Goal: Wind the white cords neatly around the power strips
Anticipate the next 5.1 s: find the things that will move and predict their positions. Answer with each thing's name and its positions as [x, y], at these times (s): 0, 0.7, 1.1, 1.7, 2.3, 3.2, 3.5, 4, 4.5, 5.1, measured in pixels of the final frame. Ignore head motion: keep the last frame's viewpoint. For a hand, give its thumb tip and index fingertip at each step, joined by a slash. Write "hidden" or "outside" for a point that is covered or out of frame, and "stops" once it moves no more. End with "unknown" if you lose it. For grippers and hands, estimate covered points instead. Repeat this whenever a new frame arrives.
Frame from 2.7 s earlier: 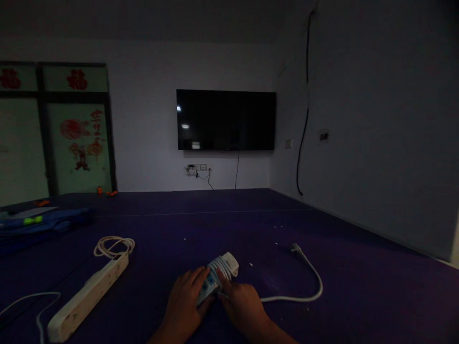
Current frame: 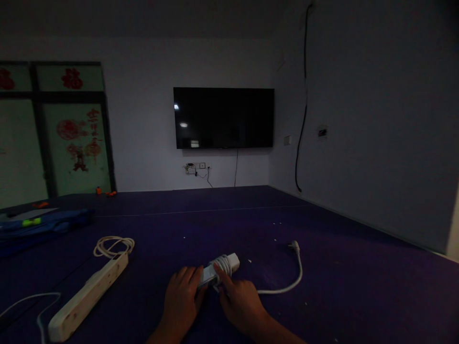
left hand: [202, 284]/[204, 271] [206, 282]/[207, 278] [210, 288]/[212, 276] [208, 289]/[209, 274] [204, 289]/[207, 274] [204, 289]/[208, 273] [203, 289]/[211, 274] [204, 294]/[210, 274] [210, 290]/[203, 267] [206, 290]/[199, 269]

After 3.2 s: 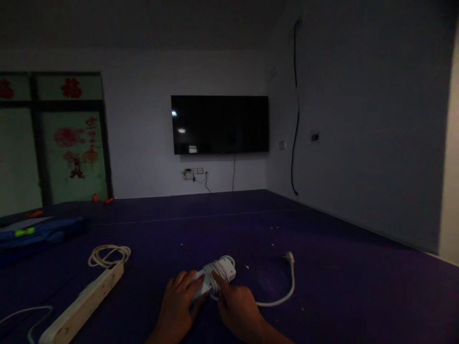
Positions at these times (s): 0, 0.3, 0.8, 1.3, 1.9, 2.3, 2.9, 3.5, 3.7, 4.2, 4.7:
left hand: [200, 297]/[205, 280] [199, 298]/[208, 281] [200, 303]/[207, 282] [206, 299]/[200, 274] [202, 298]/[196, 277] [201, 293]/[197, 273] [204, 297]/[205, 277] [202, 297]/[208, 279] [203, 297]/[210, 279] [204, 301]/[207, 281] [200, 294]/[199, 275]

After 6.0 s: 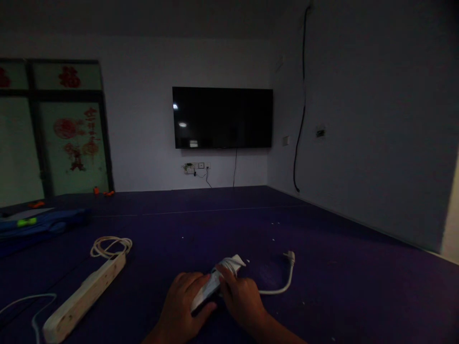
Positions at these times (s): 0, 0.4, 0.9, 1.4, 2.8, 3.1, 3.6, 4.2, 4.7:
white power strip with blue sockets and cord: [217, 280] [217, 280] [216, 280] [212, 276] [211, 269] stops
left hand: [212, 305]/[210, 278] [212, 296]/[211, 285] [213, 297]/[213, 282] [211, 290]/[210, 278] [194, 290]/[206, 272] [191, 291]/[207, 274] [202, 296]/[205, 274] [202, 288]/[200, 270] [199, 289]/[199, 269]
right hand: [223, 281]/[216, 268] [222, 283]/[214, 269] [222, 283]/[214, 268] [221, 280]/[214, 264] [223, 289]/[219, 279] [224, 292]/[217, 265] [222, 289]/[215, 269] stops

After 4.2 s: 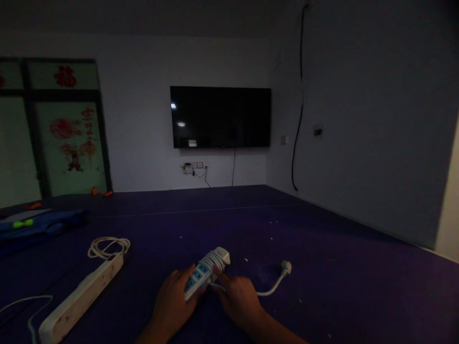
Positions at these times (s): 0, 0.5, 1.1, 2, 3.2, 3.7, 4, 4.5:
left hand: [200, 287]/[198, 269] [197, 288]/[197, 268] [181, 285]/[195, 262] [177, 284]/[205, 265] [195, 290]/[197, 262] [196, 282]/[199, 262] [193, 282]/[201, 265] [192, 285]/[207, 270]
right hand: [219, 289]/[214, 269] [218, 290]/[213, 270] [219, 295]/[218, 287] [219, 299]/[214, 260] [220, 293]/[214, 263] [219, 294]/[213, 267] [221, 294]/[214, 268] [221, 293]/[214, 261]

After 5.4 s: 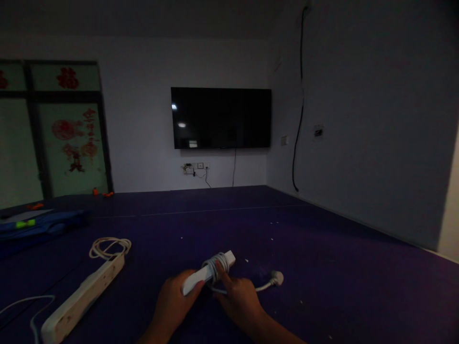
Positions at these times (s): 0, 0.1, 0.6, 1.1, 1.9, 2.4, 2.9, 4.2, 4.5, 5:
left hand: [202, 282]/[203, 277] [202, 284]/[203, 275] [206, 292]/[208, 274] [202, 290]/[208, 274] [198, 296]/[194, 267] [203, 289]/[200, 276] [199, 288]/[198, 267] [201, 294]/[202, 263] [204, 291]/[202, 268] [202, 285]/[203, 272]

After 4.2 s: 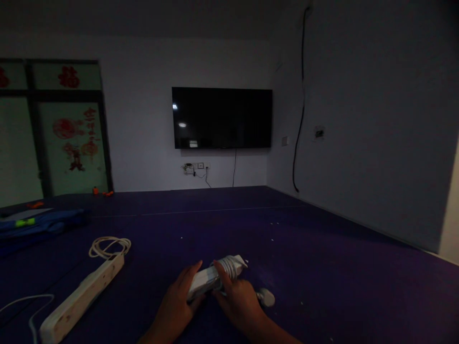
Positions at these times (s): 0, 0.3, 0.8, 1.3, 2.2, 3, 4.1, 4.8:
left hand: [200, 295]/[202, 264] [204, 291]/[202, 268] [202, 286]/[202, 272] [184, 292]/[204, 271] [204, 290]/[202, 274] [203, 289]/[202, 272] [206, 289]/[195, 271] [206, 285]/[201, 278]

